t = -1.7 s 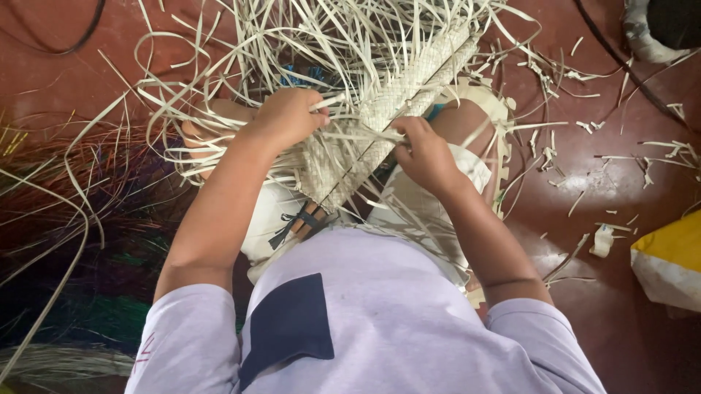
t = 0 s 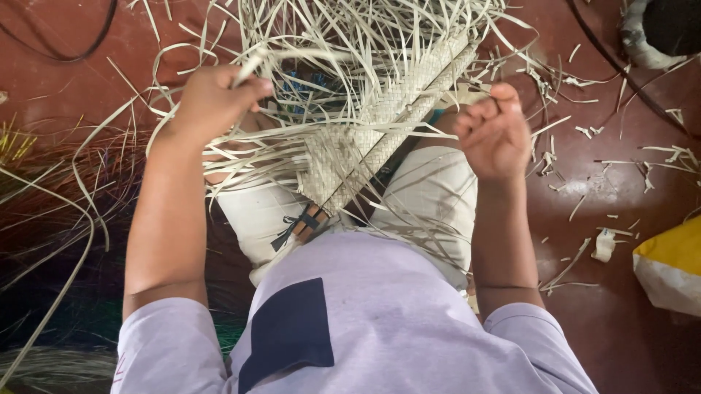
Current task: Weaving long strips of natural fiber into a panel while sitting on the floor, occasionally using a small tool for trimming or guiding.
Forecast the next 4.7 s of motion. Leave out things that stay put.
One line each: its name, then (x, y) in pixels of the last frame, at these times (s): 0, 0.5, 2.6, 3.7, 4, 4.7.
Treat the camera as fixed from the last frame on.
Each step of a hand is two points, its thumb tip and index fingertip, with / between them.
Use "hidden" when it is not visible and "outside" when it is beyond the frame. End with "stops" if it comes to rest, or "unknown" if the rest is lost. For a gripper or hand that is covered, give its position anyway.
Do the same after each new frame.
long pale fiber strip: (287, 54) (167, 60) (157, 59) (234, 103) (233, 107) (229, 118)
left hand: (266, 87)/(263, 98) (149, 40)/(134, 28) (131, 127)/(31, 52) (351, 111)/(347, 126) (342, 111)/(342, 122) (320, 118)/(313, 122)
right hand: (501, 105)/(485, 95) (364, 135)/(363, 139) (403, 87)/(386, 86) (377, 108)/(366, 98) (365, 111)/(366, 119) (361, 119)/(358, 114)

